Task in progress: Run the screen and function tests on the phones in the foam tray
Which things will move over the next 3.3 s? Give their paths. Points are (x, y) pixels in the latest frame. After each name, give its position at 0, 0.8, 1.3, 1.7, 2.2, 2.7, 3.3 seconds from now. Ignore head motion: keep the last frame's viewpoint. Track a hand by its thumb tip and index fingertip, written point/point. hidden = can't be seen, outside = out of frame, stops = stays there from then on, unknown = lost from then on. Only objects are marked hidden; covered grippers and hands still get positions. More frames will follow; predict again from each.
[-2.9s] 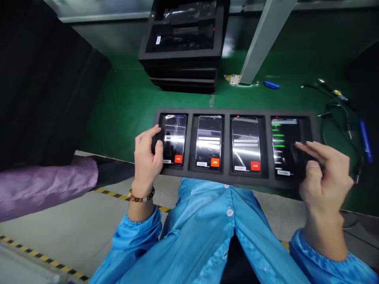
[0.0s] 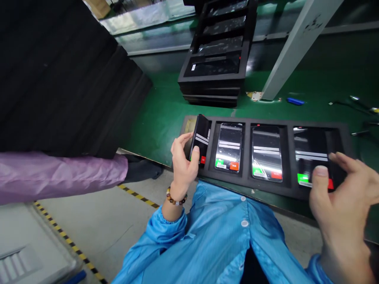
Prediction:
right hand: (310, 173)/(331, 154) (263, 173)/(279, 151) (256, 177)/(270, 154) (312, 192)/(313, 173) (238, 182)/(232, 166) (320, 185)/(315, 166) (308, 187)/(298, 168)

